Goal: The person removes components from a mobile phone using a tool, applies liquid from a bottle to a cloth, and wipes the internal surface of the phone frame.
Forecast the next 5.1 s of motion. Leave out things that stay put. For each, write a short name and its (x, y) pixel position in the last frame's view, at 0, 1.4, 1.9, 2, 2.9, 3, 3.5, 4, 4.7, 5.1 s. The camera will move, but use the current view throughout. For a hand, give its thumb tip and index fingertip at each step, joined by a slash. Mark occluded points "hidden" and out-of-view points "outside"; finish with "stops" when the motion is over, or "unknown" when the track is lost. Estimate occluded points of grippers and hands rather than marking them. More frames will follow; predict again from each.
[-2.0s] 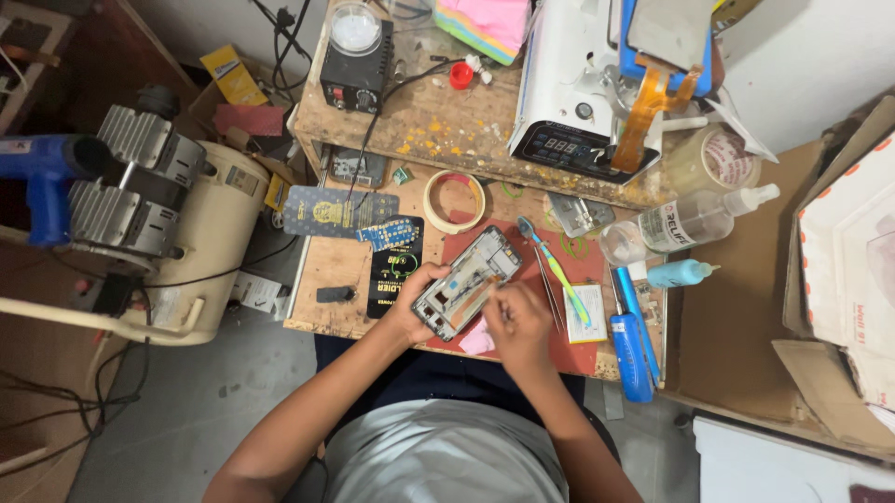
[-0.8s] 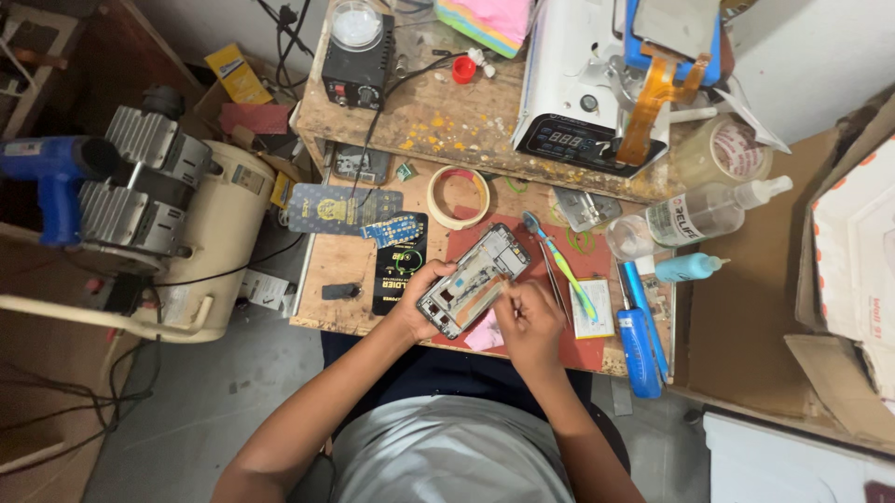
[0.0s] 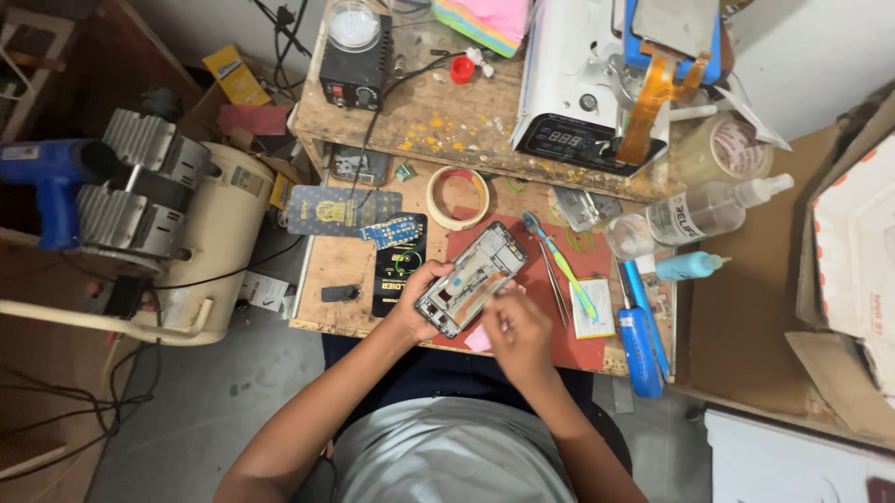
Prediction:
grey phone frame: (470, 279) (468, 274) (462, 272) (463, 270) (463, 272) (466, 272) (461, 273) (460, 272) (456, 267) (452, 267)
pink cleaning cloth: (480, 337) (502, 272) (477, 264) (478, 262) (469, 291) (483, 280) (466, 276) (459, 267) (453, 294) (458, 283)
left hand: (447, 265)/(484, 264) (447, 262)/(479, 259) (440, 266)/(469, 247) (441, 266)/(468, 249) (439, 267)/(474, 259) (446, 259)/(481, 263) (439, 256)/(471, 259) (436, 258)/(467, 258) (431, 264)/(472, 263) (430, 258)/(468, 256)
right hand: (490, 301)/(497, 304) (505, 286)/(512, 272) (463, 299)/(478, 259) (464, 295)/(479, 255) (461, 324)/(454, 290) (472, 314)/(469, 280) (463, 306)/(459, 271) (465, 290)/(466, 256) (445, 326)/(440, 290) (453, 313)/(455, 278)

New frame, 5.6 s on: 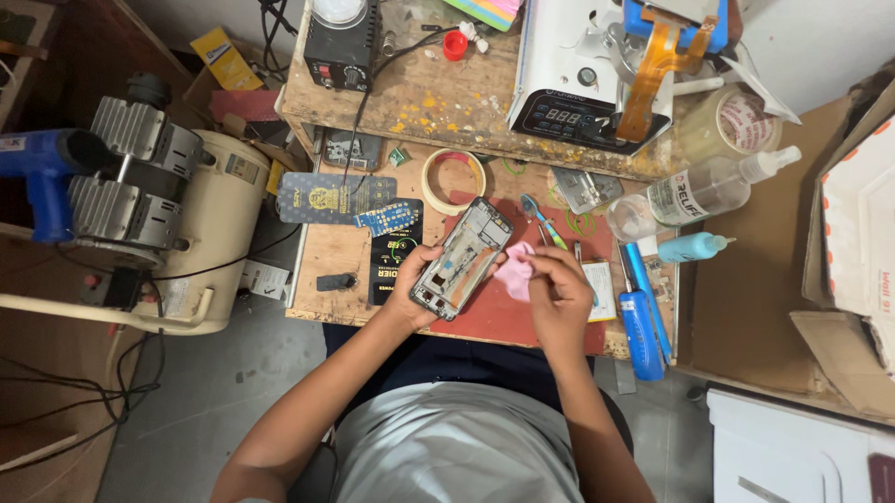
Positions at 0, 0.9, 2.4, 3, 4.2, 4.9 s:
pink cleaning cloth: (517, 271) (489, 260) (486, 304) (456, 314) (524, 306) (524, 306)
blue and green toothbrush: (554, 238) (554, 238) (554, 238) (554, 238) (566, 228) (494, 296)
right hand: (528, 273)/(523, 258) (498, 272)/(498, 258) (503, 283)/(496, 270) (477, 317)/(453, 305) (570, 246)/(582, 237) (507, 304)/(511, 296)

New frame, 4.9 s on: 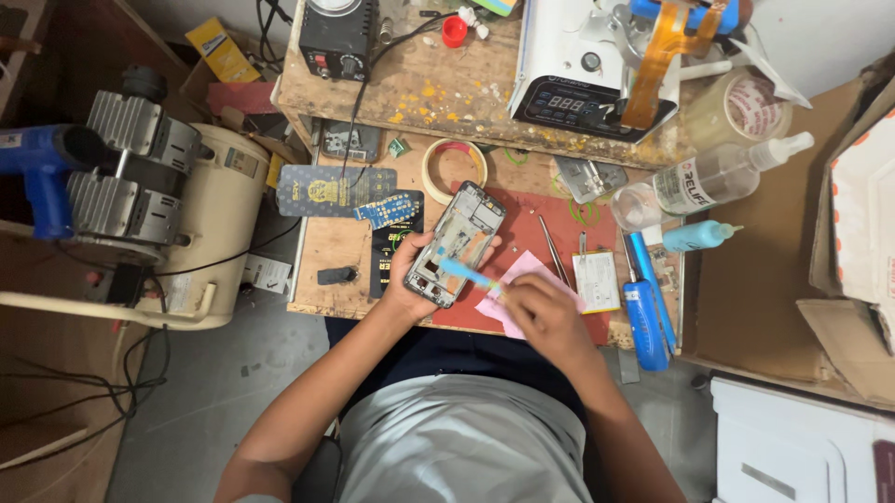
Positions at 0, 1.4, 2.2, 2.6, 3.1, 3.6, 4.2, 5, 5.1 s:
grey phone frame: (454, 245) (462, 251) (456, 249) (457, 246) (460, 247) (464, 244) (459, 244) (498, 259) (497, 265)
blue and green toothbrush: (496, 288) (519, 272) (560, 244) stops
metal tweezers: (552, 250) (552, 250) (552, 250) (552, 250) (552, 250) (572, 262) (648, 266) (616, 279) (601, 279)
left hand: (427, 231)/(478, 216) (436, 234)/(481, 229) (428, 237)/(477, 216) (428, 230)/(485, 225) (432, 230)/(489, 221) (439, 222)/(491, 213) (433, 220)/(491, 214) (503, 294)/(501, 231) (508, 297)/(506, 239)
right hand: (510, 295)/(514, 287) (519, 294)/(521, 288) (615, 253)/(626, 227) (625, 273)/(627, 260) (591, 270)/(597, 261) (564, 267)/(575, 255) (629, 253)/(633, 247) (622, 280)/(609, 272) (585, 277)/(582, 270)

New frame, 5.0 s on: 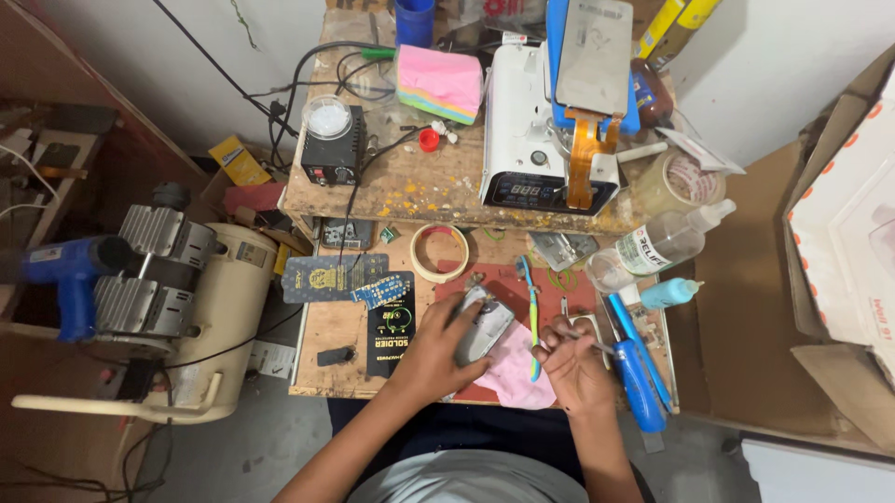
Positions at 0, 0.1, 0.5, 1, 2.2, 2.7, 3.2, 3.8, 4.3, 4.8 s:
grey phone frame: (475, 330) (476, 335) (469, 331) (466, 333) stops
metal tweezers: (580, 342) (570, 343) (539, 368) (521, 361) (518, 358) (516, 359) (516, 362) (512, 360) (503, 363) (507, 366)
left hand: (484, 364)/(475, 304) (489, 366)/(482, 311) (486, 363)/(472, 309) (484, 364)/(469, 315) (447, 337)/(440, 306) (440, 342)/(425, 321) stops
right hand: (591, 342)/(580, 336) (560, 342)/(557, 335) (513, 351)/(522, 346) (501, 346)/(510, 341) (500, 344)/(507, 340) (495, 347)/(502, 340) (495, 341)/(504, 341) (494, 339)/(501, 340) (485, 349)/(490, 345) (489, 350)/(494, 348)

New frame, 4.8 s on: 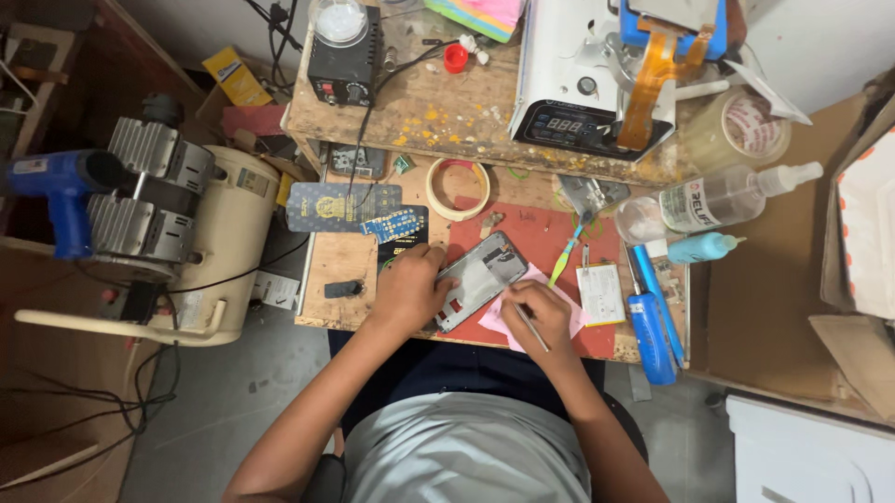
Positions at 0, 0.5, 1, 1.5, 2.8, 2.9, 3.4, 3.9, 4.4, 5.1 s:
grey phone frame: (475, 282) (474, 282) (472, 282) (470, 283) (481, 284) (476, 284) (466, 281) (461, 291) stops
blue and green toothbrush: (564, 257) (564, 257) (564, 257) (564, 257) (564, 257) (564, 257) (564, 268) (535, 284) (522, 294) (533, 297)
metal tweezers: (523, 314) (531, 315) (531, 309) (529, 311) (592, 306) (583, 261) (527, 221) stops
left hand: (452, 285)/(440, 265) (452, 285)/(438, 266) (451, 284)/(438, 266) (451, 285)/(438, 266) (455, 286)/(442, 286) (455, 284)/(441, 284) (448, 280)/(433, 280) (444, 282)/(431, 286) stops
right hand: (504, 297)/(510, 295) (516, 289)/(522, 292) (514, 288)/(522, 287) (519, 287)/(526, 286) (569, 276)/(580, 267) (560, 259)/(562, 260) (553, 261)/(565, 268) (530, 295)/(530, 278) (523, 299)/(525, 282) (523, 301)/(527, 288)

